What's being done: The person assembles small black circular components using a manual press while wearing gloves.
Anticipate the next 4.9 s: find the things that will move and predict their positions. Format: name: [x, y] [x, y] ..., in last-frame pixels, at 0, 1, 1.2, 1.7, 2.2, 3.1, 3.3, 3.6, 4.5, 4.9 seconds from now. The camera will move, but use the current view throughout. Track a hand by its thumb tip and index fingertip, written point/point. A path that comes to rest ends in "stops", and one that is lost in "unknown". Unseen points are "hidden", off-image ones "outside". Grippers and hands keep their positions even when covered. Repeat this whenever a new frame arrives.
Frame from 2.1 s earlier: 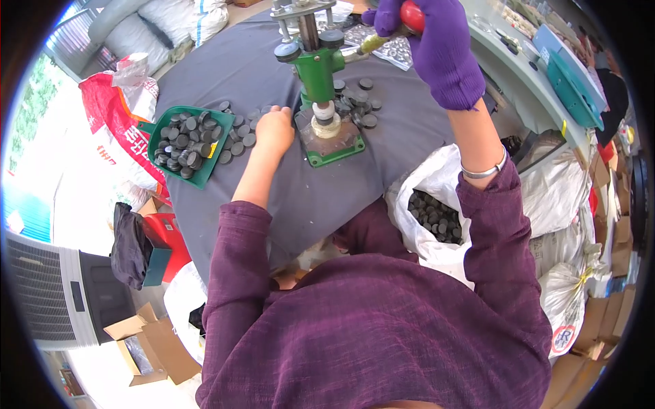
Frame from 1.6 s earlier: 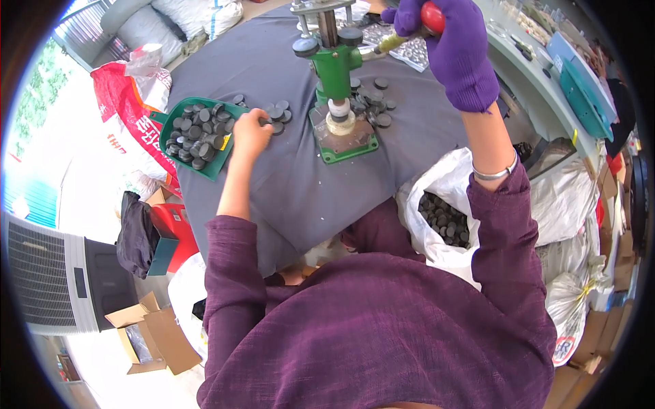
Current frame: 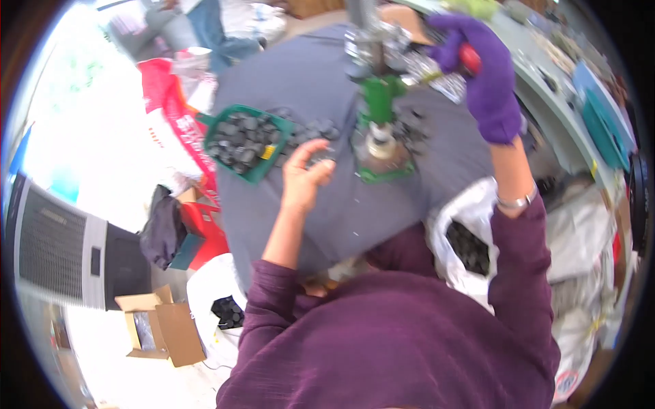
stack of black discs: [317, 130] [317, 130] [317, 130] [317, 130] [331, 130] [346, 159] [349, 161] [351, 163] [348, 138] [336, 145]
left hand: [333, 164]/[325, 143] [437, 208]/[441, 186] [349, 167]/[349, 158] [292, 163]/[292, 152] [326, 126]/[320, 112] [337, 173]/[340, 151] [346, 171]/[348, 148] [347, 172]/[347, 155] [341, 145]/[342, 130] [336, 153]/[336, 137]

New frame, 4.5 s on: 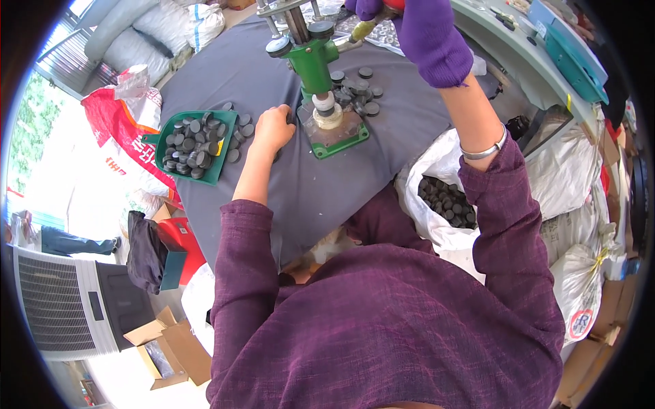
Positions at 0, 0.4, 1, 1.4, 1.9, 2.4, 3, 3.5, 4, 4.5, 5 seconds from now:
stack of black discs: [290, 119] [274, 129] [269, 138] [250, 142] [265, 153] [272, 159] [280, 175] [284, 159] [265, 179] [340, 173] hidden
left hand: [288, 126]/[286, 111] [282, 137]/[279, 120] [272, 144]/[267, 128] [262, 149]/[258, 138] [270, 160]/[267, 141] [287, 167]/[268, 138] [302, 182]/[278, 148] [292, 166]/[284, 147] [279, 178]/[271, 157] [303, 154]/[344, 149] [367, 162]/[373, 151]

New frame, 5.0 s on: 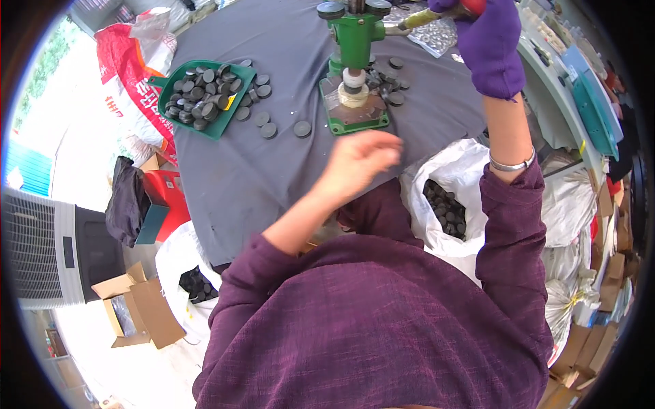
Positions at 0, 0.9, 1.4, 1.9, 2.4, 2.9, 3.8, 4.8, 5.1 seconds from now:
stack of black discs: [266, 126] [264, 117] [266, 117] [262, 128] [246, 113] [246, 111] [253, 113] [187, 127] hidden
left hand: [387, 148]/[392, 138] [268, 124]/[264, 108] [270, 127]/[259, 99] [271, 134]/[264, 111] [253, 119]/[241, 110] [247, 119]/[240, 114] [255, 120]/[257, 110] [199, 126]/[181, 123] [208, 127]/[191, 123]

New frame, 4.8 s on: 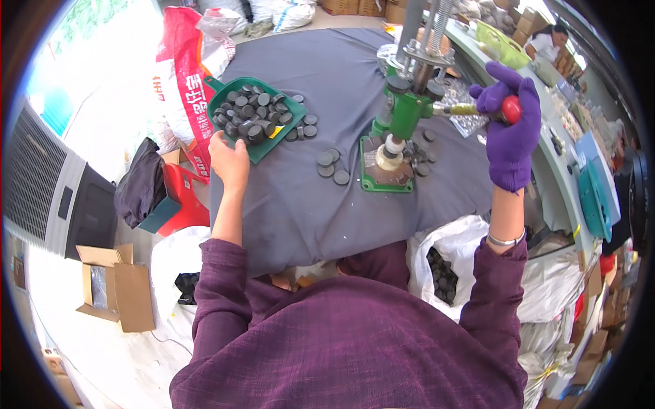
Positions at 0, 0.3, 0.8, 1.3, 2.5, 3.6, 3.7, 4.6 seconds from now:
stack of black discs: [230, 140] hidden hidden hidden hidden [308, 186] [308, 186] [458, 268]
left hand: [240, 142]/[224, 133] [246, 146]/[231, 136] [272, 130]/[260, 118] [272, 132]/[263, 119] [287, 136]/[280, 122] [292, 171]/[311, 172] [293, 171]/[312, 173] [474, 256]/[469, 258]
right hand: [529, 83]/[489, 67] [530, 86]/[492, 69] [530, 86]/[491, 70] [532, 87]/[493, 70] [531, 86]/[492, 70] [530, 82]/[490, 62] [530, 83]/[490, 63] [542, 89]/[522, 85]

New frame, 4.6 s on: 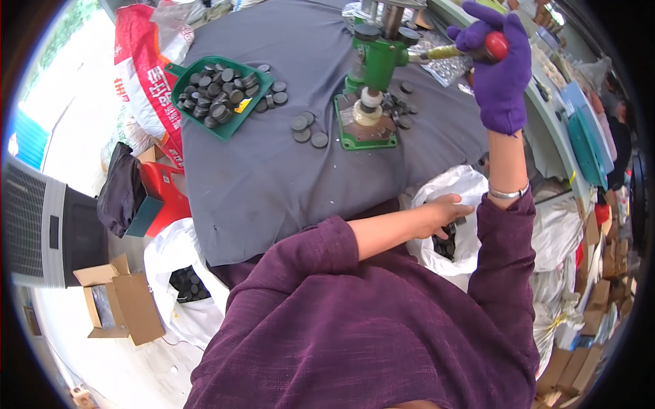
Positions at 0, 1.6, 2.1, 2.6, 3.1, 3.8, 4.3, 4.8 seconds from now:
handful of black discs: hidden hidden hidden hidden hidden [221, 76] [227, 77] [221, 97]
left hand: [470, 207]/[465, 209] [360, 123]/[366, 126] [382, 175]/[386, 162] [204, 84]/[188, 76] [252, 95]/[236, 82] [214, 84]/[218, 70] [218, 87]/[227, 75] [213, 105]/[220, 100]
right hand: [524, 27]/[503, 20] [500, 6]/outside [526, 30]/[480, 19] [517, 30]/[467, 14] stops

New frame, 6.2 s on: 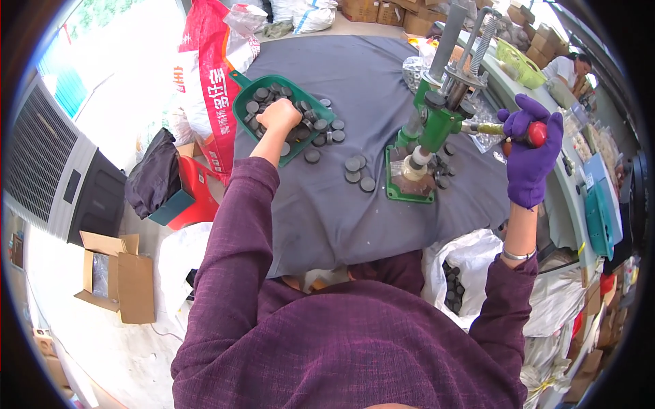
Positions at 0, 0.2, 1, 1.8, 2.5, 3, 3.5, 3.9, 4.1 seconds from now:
handful of black discs: hidden hidden [273, 118] [294, 132] [289, 129] [286, 126] [380, 218] [461, 276] hidden
left hand: [290, 117]/[290, 111] [291, 119]/[291, 111] [266, 98]/[269, 103] [294, 140]/[286, 131] [291, 129]/[279, 127] [293, 127]/[288, 121] [374, 203]/[399, 214] [475, 262]/[472, 267] [472, 263]/[467, 265]
right hand: [556, 118]/[519, 98] [557, 118]/[520, 99] [557, 117]/[519, 98] [557, 116]/[519, 97] [553, 115]/[517, 96] [555, 116]/[518, 98] [558, 114]/[521, 101] [551, 102]/[510, 91] [558, 121]/[525, 103]

